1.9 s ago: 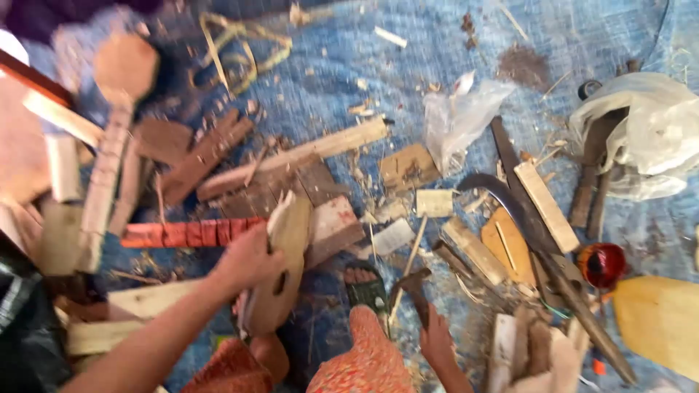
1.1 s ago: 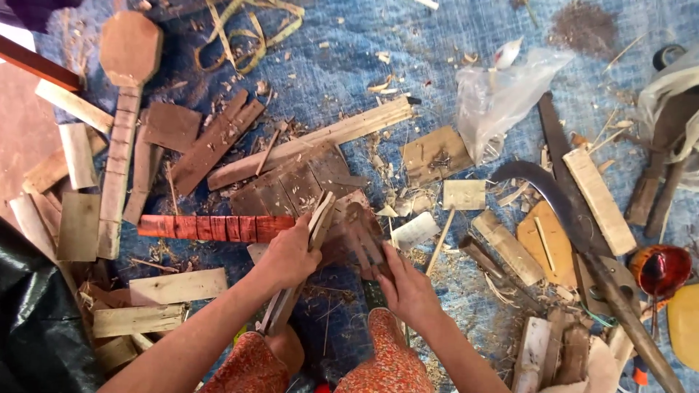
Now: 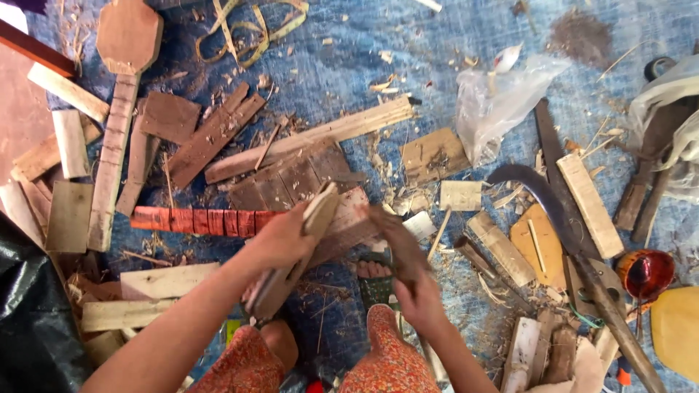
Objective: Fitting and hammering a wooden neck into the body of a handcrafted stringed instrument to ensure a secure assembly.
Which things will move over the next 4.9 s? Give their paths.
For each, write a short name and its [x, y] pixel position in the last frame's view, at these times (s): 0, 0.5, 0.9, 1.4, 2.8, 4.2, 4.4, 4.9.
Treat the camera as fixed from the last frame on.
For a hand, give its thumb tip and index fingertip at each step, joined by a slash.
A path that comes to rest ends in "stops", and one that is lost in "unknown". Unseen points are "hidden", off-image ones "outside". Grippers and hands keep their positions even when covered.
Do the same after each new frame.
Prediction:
wooden instrument body with sound hole: [295, 253] [332, 254] [385, 246] [395, 223] [369, 206] [339, 197] stops
red-stained fretted neck: [210, 222] [210, 222] [180, 242] [170, 286] [189, 285] [197, 295] [189, 295] [192, 291]
claw hammer: [408, 265] [449, 294] [449, 294] [449, 294] [449, 294] hidden hidden hidden
left hand: [308, 241]/[312, 207] [302, 256]/[311, 230] [292, 258]/[295, 238] [279, 264]/[276, 227] [298, 262]/[288, 224] [314, 250]/[293, 223] [312, 253]/[284, 214] [333, 261]/[326, 230]
right hand: [398, 283]/[401, 282] [463, 302]/[469, 272] [415, 253]/[395, 222] [419, 179]/[424, 180] [377, 151]/[377, 149] [330, 250]/[300, 215] [330, 248]/[302, 212] [330, 236]/[296, 213]

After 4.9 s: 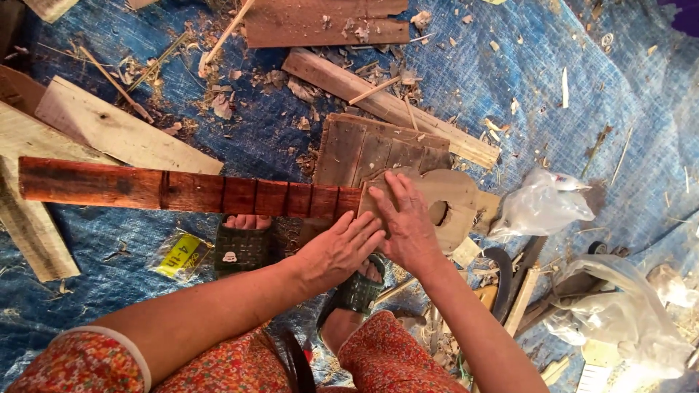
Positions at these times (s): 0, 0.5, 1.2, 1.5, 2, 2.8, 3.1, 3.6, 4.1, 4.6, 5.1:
red-stained fretted neck: [193, 192] [194, 191] [194, 184] [195, 180] [196, 179] [197, 178] [197, 180] [199, 192] [200, 177] stops
left hand: [360, 254]/[385, 227] [327, 218]/[337, 179] [326, 214]/[338, 180] [328, 215]/[339, 180] [330, 216]/[341, 181] [331, 214]/[341, 181] [330, 215]/[341, 180] [342, 264]/[373, 227] [326, 211]/[341, 179] [363, 262]/[391, 233] [342, 264]/[380, 232]
right hand: [374, 229]/[369, 187] [362, 240]/[368, 186] [363, 239]/[369, 186] [365, 239]/[370, 186] [366, 239]/[372, 186] [367, 240]/[372, 187] [367, 240]/[373, 186] [375, 235]/[373, 186] [367, 237]/[373, 184] [376, 233]/[374, 184] [378, 237]/[372, 184]

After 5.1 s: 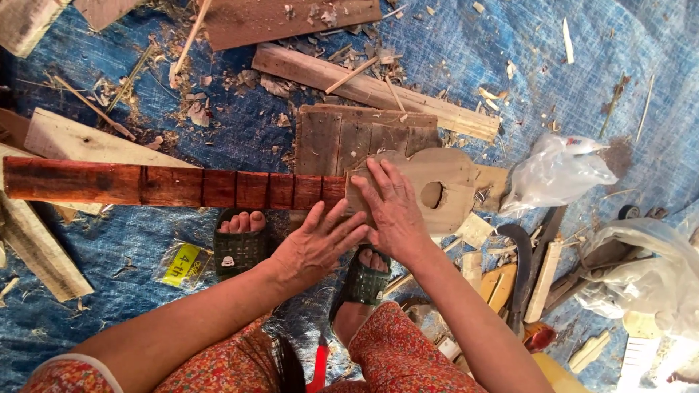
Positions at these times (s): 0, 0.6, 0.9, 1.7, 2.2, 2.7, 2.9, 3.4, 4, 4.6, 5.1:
wooden instrument body with sound hole: [416, 192] [416, 192] [417, 194] [418, 199] [421, 196] [413, 208] [411, 201] [418, 199] [411, 200] stops
red-stained fretted neck: [177, 187] [178, 186] [178, 186] [261, 186] [208, 194] [179, 197] [177, 189] [179, 185] [179, 191] [180, 196] [177, 198]
claw hammer: hidden hidden hidden [410, 331] [413, 317] [441, 307] [463, 299] [408, 224] [433, 273] [485, 289] [407, 218]
left hand: [335, 259]/[367, 224] [317, 216]/[325, 171] [316, 217]/[327, 173] [330, 255]/[373, 225] [331, 247]/[369, 221] [333, 253]/[363, 228] [333, 250]/[362, 224] [339, 247]/[369, 228] [335, 255]/[366, 227] [338, 253]/[366, 224] [342, 243]/[370, 227]
right hand: [369, 229]/[354, 176] [355, 231]/[353, 176] [355, 231]/[354, 177] [418, 340]/[434, 324] [395, 334]/[411, 330] unknown

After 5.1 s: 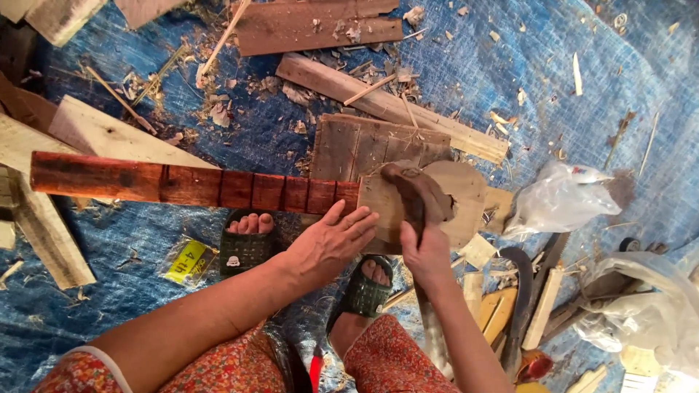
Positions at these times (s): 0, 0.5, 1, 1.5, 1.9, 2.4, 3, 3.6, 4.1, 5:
claw hammer: [418, 218] [410, 228] [408, 225] [414, 249] [407, 242] [434, 255] [404, 231] [420, 218] [417, 220] [426, 250]
left hand: [351, 242]/[380, 226] [357, 197]/[347, 188] [365, 222]/[367, 201] [350, 251]/[380, 223] [352, 247]/[385, 225] [351, 253]/[384, 225] [357, 249]/[382, 223] [354, 207]/[351, 196] [358, 194]/[353, 190] [360, 256]/[381, 239]
right hand: [400, 219]/[412, 193] [388, 219]/[397, 186] [388, 228]/[396, 208] [396, 250]/[399, 222] [391, 247]/[391, 214] [417, 259]/[420, 225] [397, 233]/[394, 189] [400, 219]/[420, 198] [400, 220]/[419, 197] [401, 248]/[395, 221]

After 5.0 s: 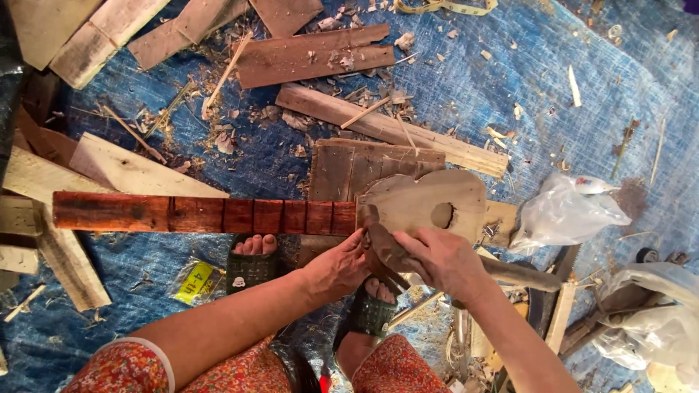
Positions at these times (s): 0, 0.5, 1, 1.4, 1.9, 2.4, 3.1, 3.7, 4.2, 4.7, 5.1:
wooden instrument body with sound hole: [421, 212] [425, 218] [426, 213] [424, 205] [422, 194] [424, 193] [426, 193] [422, 186] [421, 191] [425, 192] [426, 188]
red-stained fretted neck: [205, 214] [211, 220] [211, 218] [210, 219] [210, 191] [216, 194] [223, 196] [216, 193] [215, 180] [214, 178] [217, 173]
claw hammer: [426, 260] [430, 265] [445, 246] [421, 236] [421, 218] [427, 215] [431, 218] [430, 214] [436, 217] [428, 218] [415, 233]
left hand: [365, 269]/[385, 252] [368, 269]/[384, 251] [374, 267]/[396, 248] [330, 227]/[343, 191] [334, 221]/[344, 180] [370, 245]/[380, 231] [342, 191]/[352, 173] [344, 205]/[351, 183] [345, 195]/[351, 182] [363, 266]/[386, 217] [360, 234]/[387, 200]
right hand: [402, 259]/[395, 233] [415, 263]/[397, 246] [426, 251]/[421, 226] [404, 243]/[407, 221] [403, 217]/[401, 190] [408, 217]/[420, 188] [412, 225]/[430, 198] [411, 216]/[430, 190] [415, 224]/[432, 205] [413, 219]/[430, 194] [409, 234]/[429, 207]

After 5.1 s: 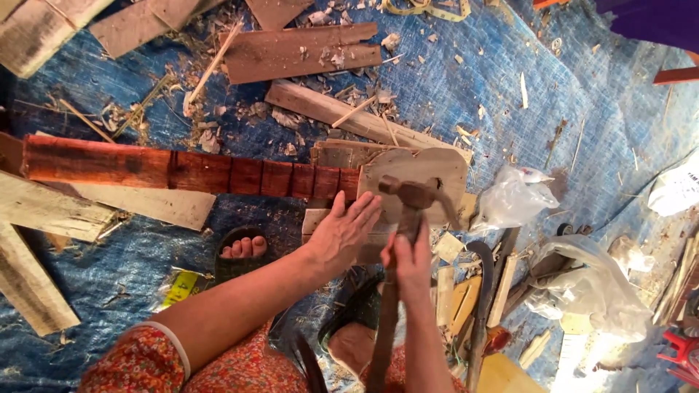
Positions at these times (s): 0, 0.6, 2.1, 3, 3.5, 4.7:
claw hammer: [406, 231] [409, 242] [396, 242] [386, 238] [398, 239] [372, 230]
left hand: [347, 233]/[378, 200] [369, 238]/[374, 220] [376, 162]/[382, 155] [318, 199]/[330, 173] [346, 259]/[368, 216] [339, 238]/[361, 214]
right hand: [402, 233]/[418, 206] [402, 242]/[420, 225] [390, 242]/[416, 224] [379, 237]/[410, 222] [389, 242]/[418, 215] [359, 235]/[393, 216]

